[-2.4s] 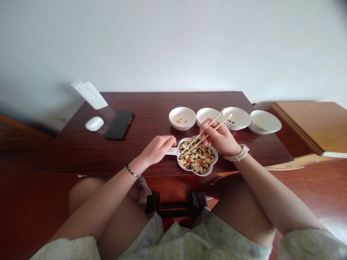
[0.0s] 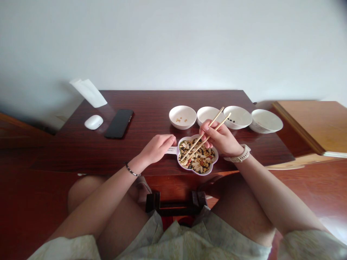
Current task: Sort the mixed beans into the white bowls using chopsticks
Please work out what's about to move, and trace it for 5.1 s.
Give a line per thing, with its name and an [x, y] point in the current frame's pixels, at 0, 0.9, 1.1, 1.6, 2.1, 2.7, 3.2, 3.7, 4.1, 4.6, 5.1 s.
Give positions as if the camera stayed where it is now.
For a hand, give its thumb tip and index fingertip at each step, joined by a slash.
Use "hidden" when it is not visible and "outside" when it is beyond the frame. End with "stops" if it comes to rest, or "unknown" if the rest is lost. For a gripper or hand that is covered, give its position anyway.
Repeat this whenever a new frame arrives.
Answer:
right hand: [204, 127]/[202, 134] [202, 129]/[201, 136] [201, 131]/[200, 138] [202, 129]/[202, 137] [201, 132]/[200, 140] [203, 131]/[201, 137] [201, 132]/[200, 139] [202, 130]/[201, 137] [202, 130]/[201, 138] [201, 133]/[200, 141] [207, 127]/[205, 135]

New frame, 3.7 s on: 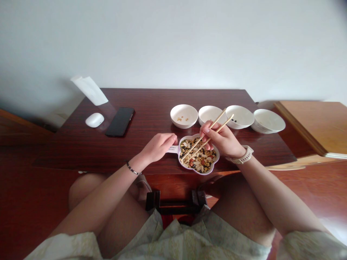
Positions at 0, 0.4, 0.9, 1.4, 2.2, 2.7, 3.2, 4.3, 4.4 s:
pair of wooden chopsticks: [206, 135] [206, 136] [205, 137] [209, 133] [212, 128] [210, 129] [211, 128] [214, 126] [214, 126]
right hand: [204, 129]/[203, 136] [204, 129]/[202, 137] [203, 133]/[201, 140] [208, 126]/[207, 134] [211, 121]/[209, 129] [208, 120]/[205, 128] [209, 120]/[207, 128] stops

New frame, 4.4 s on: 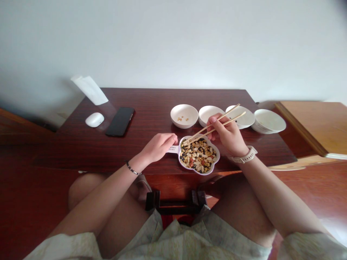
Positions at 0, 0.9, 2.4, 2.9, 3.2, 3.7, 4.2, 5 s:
right hand: [211, 118]/[208, 126] [209, 119]/[208, 127] [212, 117]/[210, 126] [215, 115]/[213, 123] [221, 114]/[219, 122] [218, 119]/[215, 126] [215, 119]/[211, 127] [215, 120]/[212, 127]

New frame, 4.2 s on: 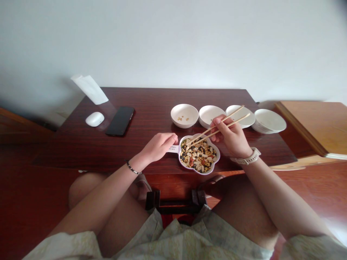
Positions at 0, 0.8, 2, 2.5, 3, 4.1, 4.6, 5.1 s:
pair of wooden chopsticks: [217, 128] [218, 127] [217, 129] [215, 129] [215, 130] [216, 129] [216, 130] [234, 123]
pale pumpkin seed: hidden hidden hidden hidden hidden hidden [188, 147] [196, 138]
right hand: [216, 119]/[212, 127] [216, 120]/[212, 127] [214, 121]/[211, 129] [213, 122]/[210, 131] [212, 123]/[209, 132] [214, 122]/[211, 130] [211, 125]/[209, 133] [233, 114]/[228, 123]

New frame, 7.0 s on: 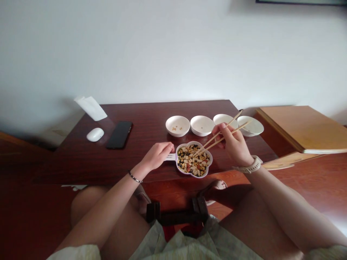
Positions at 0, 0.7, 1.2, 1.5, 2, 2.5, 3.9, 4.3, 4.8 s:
pair of wooden chopsticks: [219, 136] [213, 138] [205, 135] [207, 133] [200, 136] [203, 137] [206, 135] [207, 135] [215, 124]
small yellow bean: hidden hidden hidden hidden hidden hidden hidden [188, 154] [185, 138]
right hand: [221, 124]/[214, 135] [212, 127]/[205, 138] [202, 128]/[199, 138] [206, 124]/[202, 135] [197, 129]/[194, 140] [202, 126]/[198, 136] [205, 126]/[202, 136] [207, 125]/[203, 135] [217, 112]/[211, 123]

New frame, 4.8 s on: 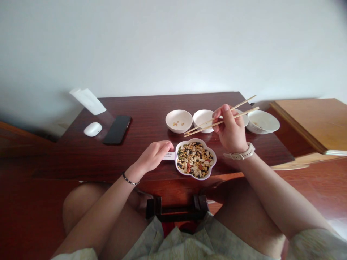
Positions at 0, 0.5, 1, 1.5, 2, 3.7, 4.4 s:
pair of wooden chopsticks: [221, 119] [220, 114] [221, 127] [218, 130] [220, 129] [328, 115] [290, 107]
small yellow bean: [185, 135] [182, 124] hidden hidden hidden hidden hidden
pale pumpkin seed: hidden hidden hidden hidden [193, 149] [269, 115] hidden
right hand: [224, 104]/[216, 118] [223, 101]/[215, 113] [220, 116]/[214, 128] [216, 121]/[212, 133] [217, 121]/[213, 133] [343, 108]/[321, 113] [298, 91]/[287, 104]

